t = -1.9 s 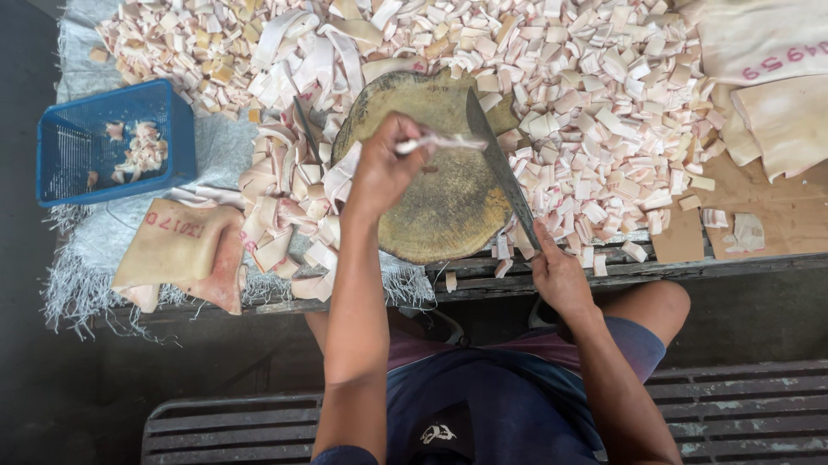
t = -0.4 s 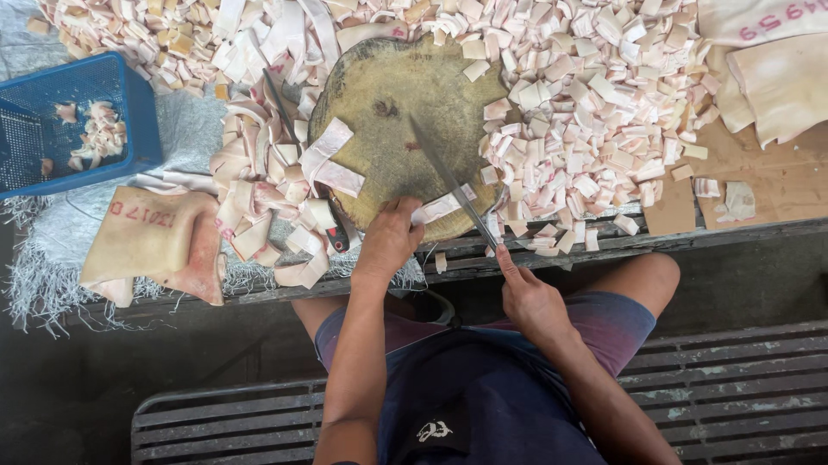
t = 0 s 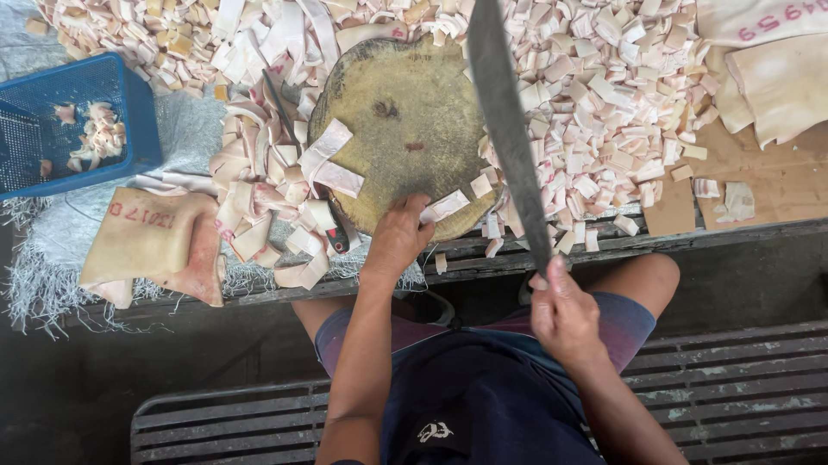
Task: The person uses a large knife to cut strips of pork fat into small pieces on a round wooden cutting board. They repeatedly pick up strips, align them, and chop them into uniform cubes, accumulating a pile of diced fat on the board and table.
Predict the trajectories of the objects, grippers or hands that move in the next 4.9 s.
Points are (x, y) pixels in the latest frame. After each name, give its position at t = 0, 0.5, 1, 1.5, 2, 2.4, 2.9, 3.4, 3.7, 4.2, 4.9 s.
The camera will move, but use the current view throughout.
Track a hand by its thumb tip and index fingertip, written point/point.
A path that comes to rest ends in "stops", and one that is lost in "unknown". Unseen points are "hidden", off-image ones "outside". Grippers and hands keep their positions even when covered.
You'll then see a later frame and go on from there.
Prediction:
large machete knife: (517, 168) (515, 168) (482, 202) (507, 175) (506, 171) (506, 171) (512, 165) (482, 197) (528, 150) (519, 154) (473, 186)
pork fat strip: (339, 178) (339, 178) (349, 182) (357, 178) (362, 179) (433, 195) (466, 194) (449, 213) (452, 212) stops
left hand: (430, 222)/(424, 201) (435, 224)/(425, 198) (349, 200)/(348, 173) (358, 191)/(351, 169) (367, 183)/(359, 170) (441, 187)/(440, 181) (459, 210)/(456, 190) (426, 243)/(417, 214) (427, 239)/(423, 216) (433, 236)/(426, 210) (439, 231)/(432, 204)
right hand: (538, 285)/(547, 258) (543, 288)/(553, 254) (527, 297)/(527, 258) (545, 252)/(543, 213) (541, 251)/(540, 212) (539, 251)/(539, 212) (542, 249)/(545, 210) (524, 278)/(520, 239) (554, 274)/(566, 240) (551, 272)/(559, 234) (521, 281)/(523, 247)

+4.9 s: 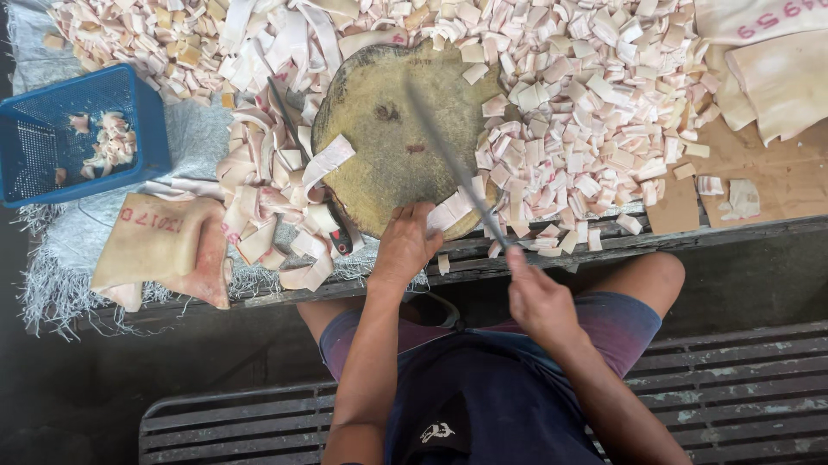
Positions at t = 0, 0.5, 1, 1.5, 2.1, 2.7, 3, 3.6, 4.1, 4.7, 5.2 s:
large machete knife: (467, 187) (496, 159) (501, 159) (487, 170) (456, 211) (488, 185) (500, 151) (490, 173) (473, 191) (484, 182) (460, 200)
pork fat strip: (327, 160) (327, 160) (327, 160) (327, 160) (333, 155) (440, 210) (447, 203) (444, 208) (441, 209) (428, 220) (422, 218)
left hand: (435, 232)/(428, 206) (441, 233)/(429, 202) (438, 234)/(427, 212) (435, 239)/(411, 205) (333, 169)/(313, 147) (444, 201)/(436, 184) (448, 217)/(437, 202) (435, 227)/(427, 206) (435, 224)/(427, 204) (414, 237)/(407, 212) (418, 234)/(410, 214)
right hand: (517, 281)/(518, 246) (530, 279)/(536, 246) (532, 284)/(540, 251) (530, 292)/(537, 257) (516, 299)/(511, 258) (526, 253)/(522, 217) (538, 256)/(542, 218) (534, 277)/(535, 237) (515, 272)/(514, 233) (525, 281)/(527, 240) (506, 281)/(501, 238)

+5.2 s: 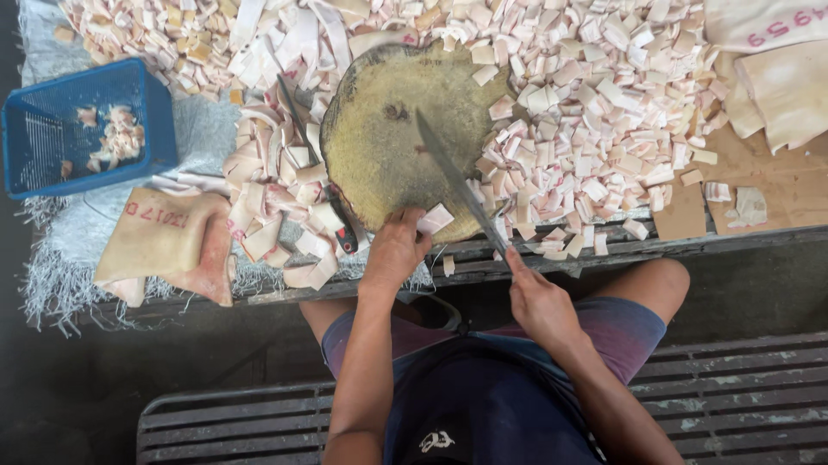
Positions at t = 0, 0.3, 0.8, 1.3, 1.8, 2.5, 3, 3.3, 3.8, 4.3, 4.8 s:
large machete knife: (471, 203) (475, 186) (458, 235) (533, 130) (451, 154) stops
pile of diced pork fat: (595, 132) (595, 132) (595, 132) (595, 132) (595, 132) (617, 37) (581, 18) (622, 40) (620, 53) (577, 17) (609, 29)
left hand: (427, 236)/(420, 215) (432, 227)/(425, 206) (403, 231)/(393, 210) (444, 219)/(427, 197) (524, 242)/(531, 182) (552, 112)/(597, 53) outside (581, 105)/(578, 60) (582, 146)/(572, 82) (588, 145)/(569, 91) (565, 139)/(561, 95)
right hand: (516, 284)/(512, 242) (520, 292)/(519, 256) (526, 310)/(516, 273) (548, 207)/(553, 167) (566, 229)/(615, 196) (563, 120)/(609, 67) outside outside (652, 110)/(703, 102) outside (585, 153)/(617, 106)

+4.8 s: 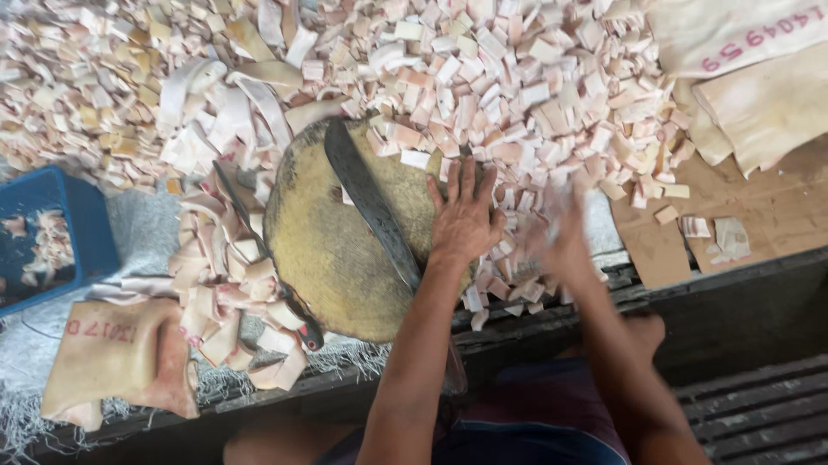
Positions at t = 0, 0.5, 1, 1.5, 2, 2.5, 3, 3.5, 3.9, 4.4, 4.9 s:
large machete knife: (391, 239) (391, 239) (391, 239) (391, 239) (391, 239) (391, 239) (391, 239) (391, 239) (391, 239) (391, 239) (420, 238)
pile of diced pork fat: (524, 103) (523, 95) (523, 99) (557, 114) stops
bunch of pork fat strips: (212, 252) (212, 252) (212, 252) (212, 252) (212, 252) (212, 252) (229, 252) (178, 266) (256, 225) (310, 245) (308, 260)
pork fat strip: hidden hidden hidden hidden hidden hidden hidden hidden hidden (338, 234) (331, 252)
left hand: (500, 214)/(490, 168) (504, 218)/(494, 173) (477, 199)/(490, 169) (345, 264)/(342, 239) (262, 272)/(208, 255) (220, 296)/(150, 290) (229, 287)/(158, 281) (158, 306)/(92, 292) (231, 271)/(162, 241) (281, 269)/(256, 249) (281, 282)/(267, 262)
right hand: (520, 231)/(539, 188) (503, 248)/(503, 202) (558, 111)/(556, 94) (451, 292)/(466, 257) (487, 267)/(480, 268) (337, 271)/(321, 235) (170, 261)/(188, 226) (149, 262)/(145, 252) (245, 213)/(239, 204) (389, 251)/(398, 234) (441, 315)/(442, 281)

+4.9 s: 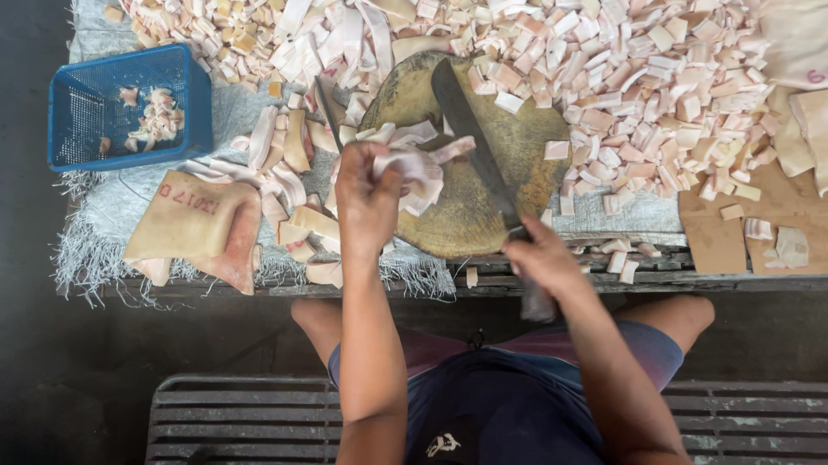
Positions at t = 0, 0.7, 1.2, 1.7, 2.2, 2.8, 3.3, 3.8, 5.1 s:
large machete knife: (494, 183) (567, 220) (629, 178) (544, 209) (545, 201) (539, 200) (539, 196) (570, 181) (574, 212)
bunch of pork fat strips: (404, 165) (485, 151) stops
pork fat strip: (440, 154) (519, 204) (523, 203) (519, 212) (526, 208) (513, 213) (520, 213) (527, 211) hidden
left hand: (394, 166)/(387, 144) (505, 229)/(500, 189) (510, 223)/(508, 205) (510, 222)/(505, 207) (520, 225)/(515, 200) (496, 231)/(495, 212) (507, 228)/(506, 209) (519, 223)/(515, 205) (434, 195)/(425, 169)
right hand: (508, 252)/(512, 223) (582, 275)/(585, 258) (633, 281)/(667, 252) (587, 297)/(591, 254) (588, 294)/(597, 253) (579, 302)/(584, 257) (585, 304)/(594, 265) (597, 305)/(614, 273) (609, 290)/(620, 262)

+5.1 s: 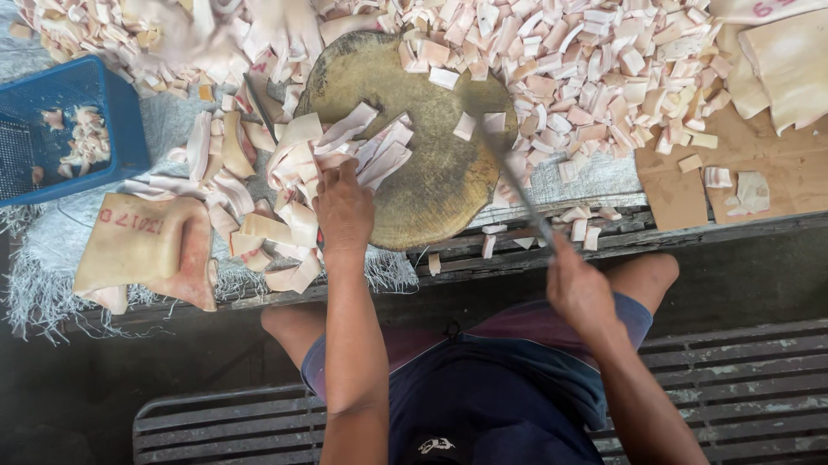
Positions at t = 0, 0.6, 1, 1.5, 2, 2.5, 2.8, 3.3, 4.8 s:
large machete knife: (516, 187) (547, 209) (516, 164) (572, 194) (571, 203) (555, 210) (552, 214) (553, 211) (521, 174)
pork fat strip: (384, 165) (372, 176) (374, 171) (364, 162) (343, 179) (387, 187) (390, 189) (462, 193) (454, 198)
left hand: (366, 192)/(353, 167) (346, 186)/(339, 169) (368, 198)/(360, 186) (335, 163)/(346, 143) (316, 171)/(318, 160) (382, 207)/(372, 180) (384, 197)/(379, 186) (466, 189)/(447, 164) (436, 216)/(430, 192)
right hand: (551, 262)/(558, 232) (554, 260)/(557, 229) (545, 233)/(551, 200) (577, 248)/(583, 217) (574, 253)/(577, 224) (557, 258)/(562, 228) (555, 261)/(558, 231) (557, 265)/(565, 227) (550, 271)/(560, 231)

